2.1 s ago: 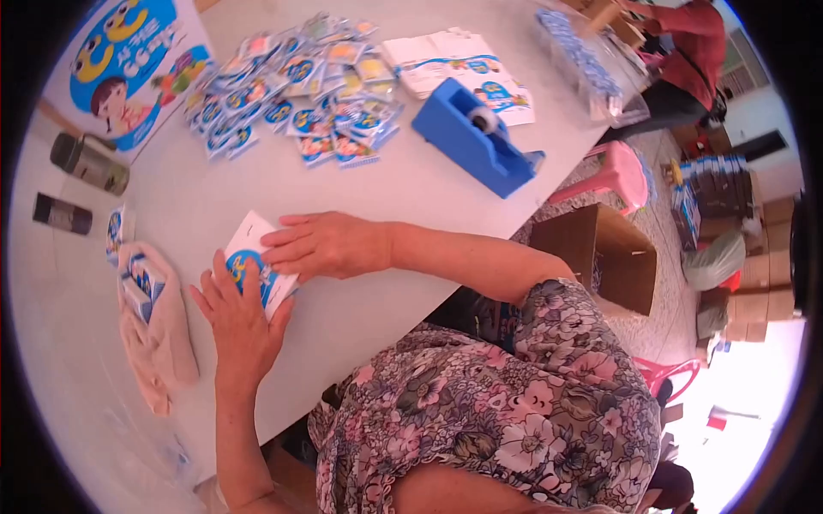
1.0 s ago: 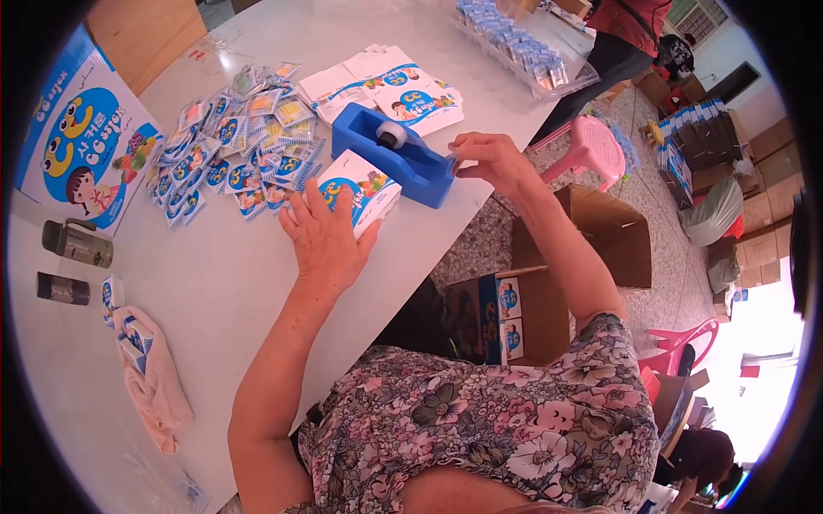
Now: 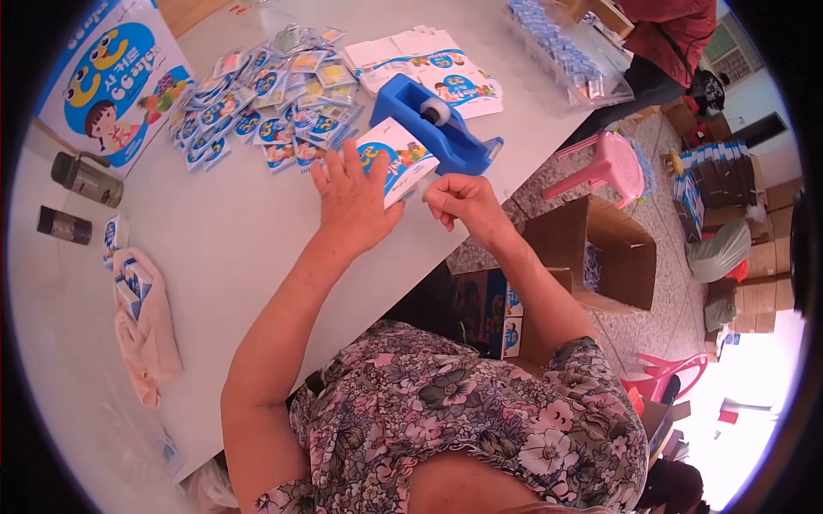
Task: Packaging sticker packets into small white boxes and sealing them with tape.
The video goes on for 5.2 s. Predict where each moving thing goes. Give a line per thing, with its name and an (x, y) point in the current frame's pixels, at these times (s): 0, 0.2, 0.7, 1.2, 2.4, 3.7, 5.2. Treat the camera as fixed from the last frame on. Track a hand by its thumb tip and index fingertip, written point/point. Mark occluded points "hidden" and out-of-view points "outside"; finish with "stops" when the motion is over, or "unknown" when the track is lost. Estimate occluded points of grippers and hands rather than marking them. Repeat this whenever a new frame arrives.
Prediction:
closed white and blue printed box: (393, 161) (387, 161) (379, 160) (392, 167) (339, 260) (529, 315) (535, 342)
left hand: (392, 204)/(379, 155) (394, 204)/(380, 155) (400, 202)/(380, 153) (381, 216)/(368, 163) (345, 294)/(294, 208) (291, 286)/(276, 216) (299, 318)/(287, 258)
right hand: (427, 193)/(427, 204) (407, 192)/(409, 204) (408, 188)/(415, 205) (406, 209)/(428, 205) (378, 290)/(341, 209) (505, 334)/(538, 311) (453, 86)/(471, 63)

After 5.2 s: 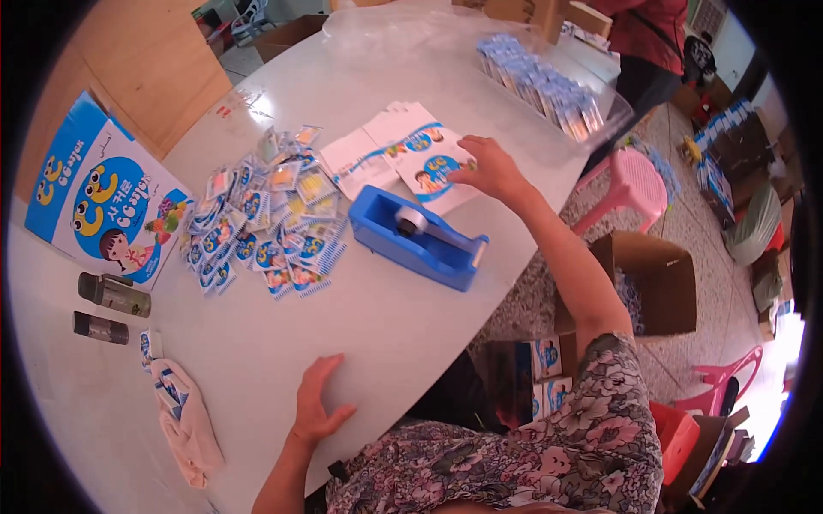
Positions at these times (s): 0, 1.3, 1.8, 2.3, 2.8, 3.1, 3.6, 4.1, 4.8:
white and blue folding box with open lid: (405, 159) (395, 156) (403, 130) (254, 301) (219, 407) (214, 415) (199, 432) (250, 412) (273, 418)
left hand: (354, 407)/(336, 359) (365, 412)/(349, 373) (363, 410)/(348, 373) (286, 379)/(274, 337) (243, 418)/(239, 399) (217, 435)/(195, 413) (263, 449)/(150, 448) (303, 434)/(217, 432) (319, 456)/(245, 444)
right hand: (451, 176)/(463, 146) (431, 177)/(450, 127) (448, 113)/(454, 108) (327, 255)/(327, 230) (233, 390)/(189, 358) (232, 413)/(221, 394) (264, 475)/(241, 486) (294, 435)/(282, 440) (285, 428)/(286, 416)

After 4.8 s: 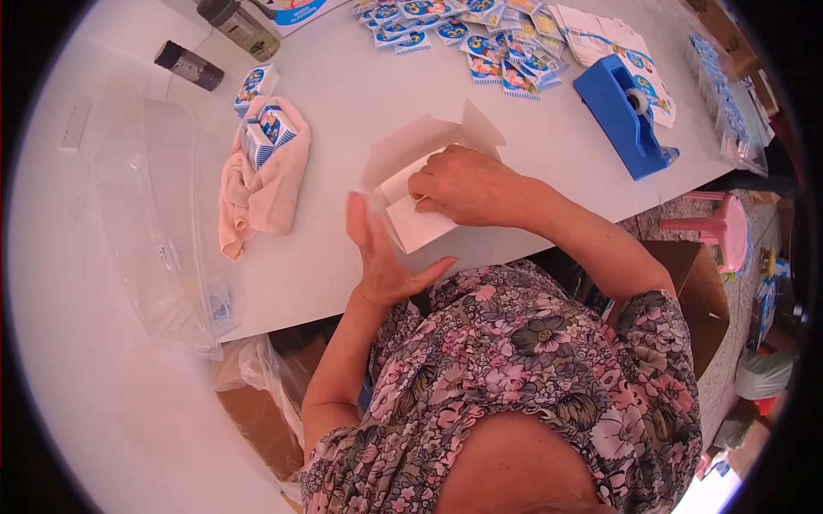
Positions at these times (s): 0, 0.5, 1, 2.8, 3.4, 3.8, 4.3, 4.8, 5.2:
white and blue folding box with open lid: (424, 186) (434, 177) (443, 187) (424, 228) (404, 173) (397, 198) (285, 143) (298, 132) (298, 132)
loose pile of sticker packets: (469, 36) (469, 36) (469, 36) (469, 36) (469, 36) (469, 36) (469, 36) (469, 36) (451, 13)
left hand: (449, 251)/(385, 197) (439, 243)/(435, 196) (419, 207)/(418, 187) (378, 224)/(389, 176) (424, 169)/(422, 141) (409, 135)/(411, 118) (258, 199)/(210, 159) (419, 248)/(419, 224) (453, 241)/(450, 200)
right hand: (426, 205)/(432, 194) (494, 161)/(487, 147) (471, 171)/(448, 151) (731, 239)/(729, 241) (563, 296)/(568, 290) (672, 493)/(669, 493) (607, 211)/(612, 187) (431, 19)/outside outside

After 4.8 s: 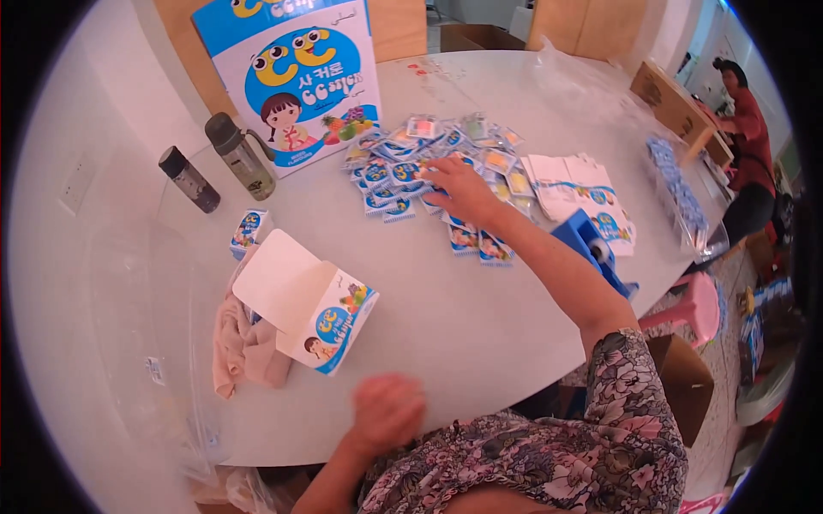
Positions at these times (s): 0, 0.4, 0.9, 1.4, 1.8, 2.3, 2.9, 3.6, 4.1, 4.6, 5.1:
loose pile of sticker packets: (437, 177) (439, 177) (460, 226) (463, 234) stops
left hand: (413, 405)/(415, 390) (440, 397)/(437, 366) (437, 390)/(436, 362) (443, 380)/(435, 360) (444, 390)/(446, 381) (439, 385)/(435, 377) (437, 380)/(428, 374) (446, 386)/(432, 367) (452, 391)/(440, 373) (443, 381)/(429, 368) (451, 387)/(436, 368)
right hand: (425, 201)/(422, 181) (359, 163)/(367, 140) (422, 237)/(409, 217) (473, 341)/(461, 327) (512, 259)/(506, 246) (446, 358)/(449, 349) (465, 353)/(457, 344) (460, 268)/(462, 257) (441, 284)/(430, 280) (442, 304)/(435, 303) (447, 288)/(443, 272)

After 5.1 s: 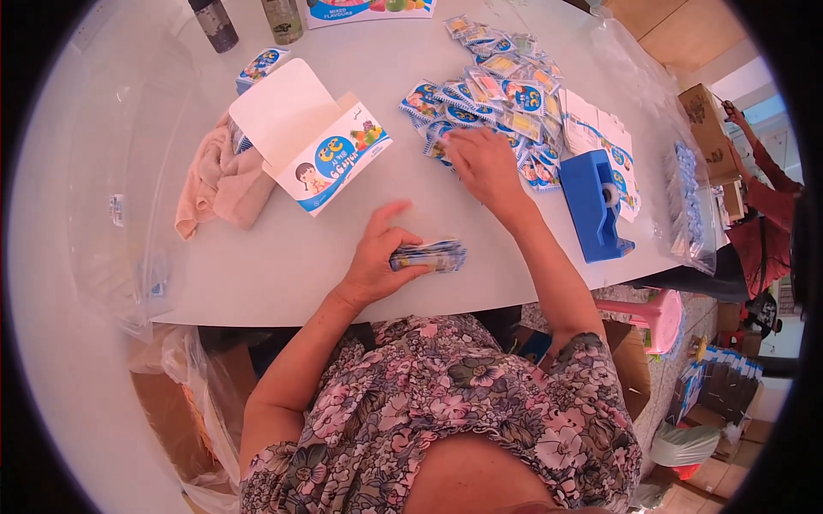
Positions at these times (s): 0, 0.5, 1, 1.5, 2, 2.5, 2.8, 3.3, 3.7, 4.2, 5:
left hand: (423, 262)/(416, 235) (427, 278)/(422, 241) (427, 278)/(423, 237) (426, 275)/(425, 240) (423, 277)/(417, 235) (425, 276)/(422, 238) (426, 277)/(417, 234) (430, 285)/(421, 242) stops
right hand: (449, 161)/(450, 146) (467, 159)/(468, 145) (486, 82)/(491, 83) (498, 104)/(502, 111) (471, 86)/(489, 92) (463, 192)/(455, 186) (538, 143)/(530, 127) (529, 146)/(523, 135) (498, 127)/(500, 119) (482, 158)/(481, 154) (476, 164)/(481, 152)

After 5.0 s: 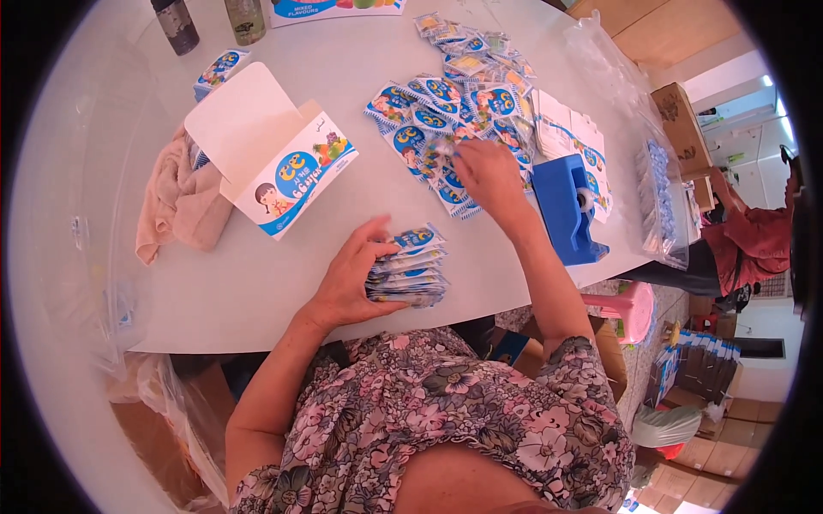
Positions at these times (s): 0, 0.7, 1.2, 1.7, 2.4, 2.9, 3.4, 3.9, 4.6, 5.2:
stack of sticker packets: (408, 267) (407, 268) (404, 271) (393, 280) (374, 268) (363, 265) (367, 274) (418, 257) (408, 270) (409, 281)
left hand: (404, 303)/(397, 245) (401, 297)/(395, 238) (390, 305)/(389, 247) (384, 305)/(378, 242) (384, 288)/(370, 232) (369, 280)/(366, 230) (376, 300)/(373, 234) (427, 306)/(403, 197) (422, 311)/(413, 216) (410, 326)/(410, 238)
right hand: (446, 171)/(451, 158) (429, 221)/(431, 220) (412, 132)/(415, 128) (392, 257)/(393, 239) (395, 301)/(363, 217) (391, 300)/(363, 219) (381, 299)/(376, 226) (408, 296)/(451, 208) (404, 312)/(430, 220) (402, 313)/(426, 230)

